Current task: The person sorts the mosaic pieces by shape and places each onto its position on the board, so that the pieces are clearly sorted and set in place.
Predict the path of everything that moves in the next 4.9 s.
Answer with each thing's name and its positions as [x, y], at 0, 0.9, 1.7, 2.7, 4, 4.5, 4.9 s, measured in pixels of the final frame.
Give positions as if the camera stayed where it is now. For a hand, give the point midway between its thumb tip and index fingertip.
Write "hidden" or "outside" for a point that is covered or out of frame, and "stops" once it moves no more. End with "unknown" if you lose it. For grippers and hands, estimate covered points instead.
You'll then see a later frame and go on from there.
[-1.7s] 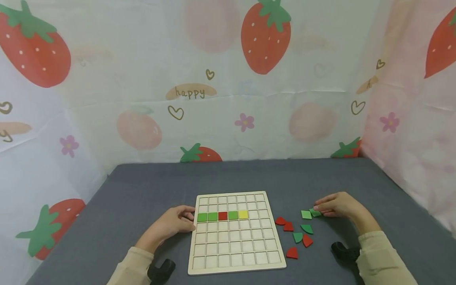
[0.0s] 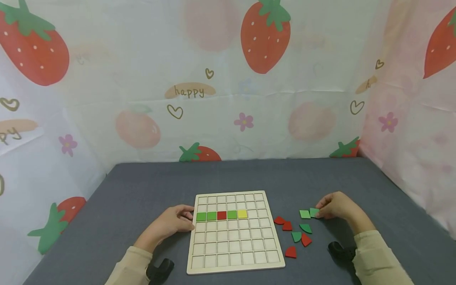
green square tile: [315, 212] [316, 208] [308, 205] [281, 206] [258, 211] [254, 212] [253, 213]
right hand: [308, 209] [309, 203] [301, 200] [276, 199] [255, 203] [251, 203] [250, 205]

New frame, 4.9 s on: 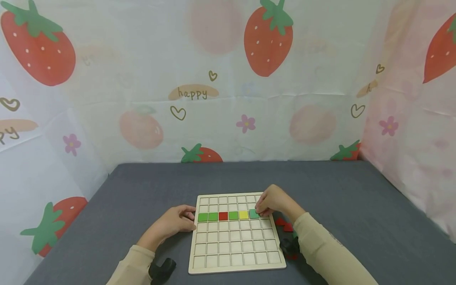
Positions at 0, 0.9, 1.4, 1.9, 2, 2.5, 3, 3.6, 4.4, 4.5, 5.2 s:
right hand: [251, 206] [262, 200] [275, 199] [286, 200] [288, 201] [294, 202] [299, 203] [298, 207] stops

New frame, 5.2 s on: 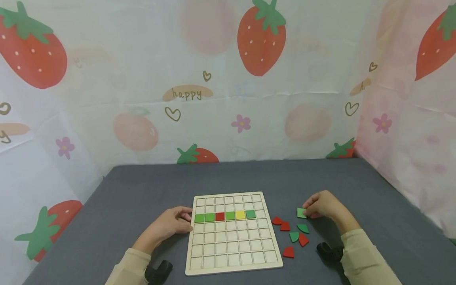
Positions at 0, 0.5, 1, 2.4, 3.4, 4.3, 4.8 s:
light green square tile: [302, 213] [296, 209] [286, 209] [262, 212] stops
right hand: [296, 207] [291, 203] [281, 203] [259, 204] [261, 203] [271, 215] [270, 213]

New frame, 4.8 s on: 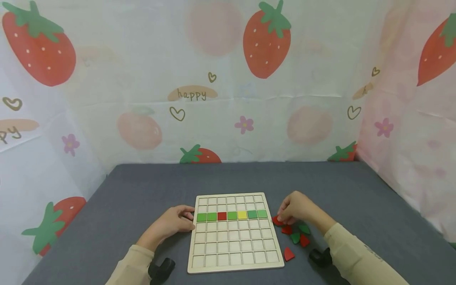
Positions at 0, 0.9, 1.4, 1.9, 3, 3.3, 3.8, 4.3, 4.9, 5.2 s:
red quarter-circle tile: [278, 221] [237, 218] [220, 221] [207, 225] [202, 227] stops
right hand: [272, 214] [236, 211] [220, 213] [208, 217] [205, 218] [212, 213] [241, 210] [257, 211] [271, 216] [276, 221]

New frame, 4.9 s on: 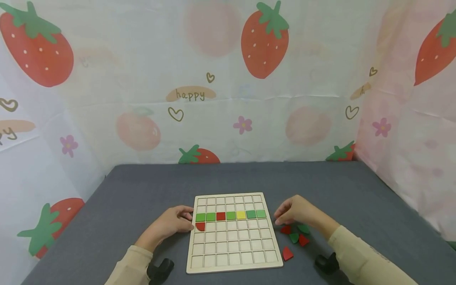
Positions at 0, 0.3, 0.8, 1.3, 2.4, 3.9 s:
red quarter-circle tile: [286, 230] [286, 230] [286, 231] [288, 229] [286, 227] [250, 220]
right hand: [269, 216] [274, 221] [278, 227] [280, 225] [275, 218] [245, 213]

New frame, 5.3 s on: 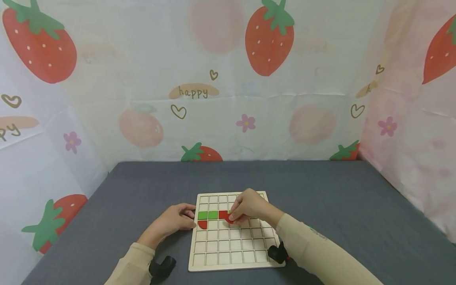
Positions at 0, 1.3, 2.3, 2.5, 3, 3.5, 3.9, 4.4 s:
red quarter-circle tile: [230, 219] [214, 224] stops
right hand: [227, 212] [214, 216] [217, 212] [224, 207] [244, 204] [261, 207] [269, 212] [277, 217]

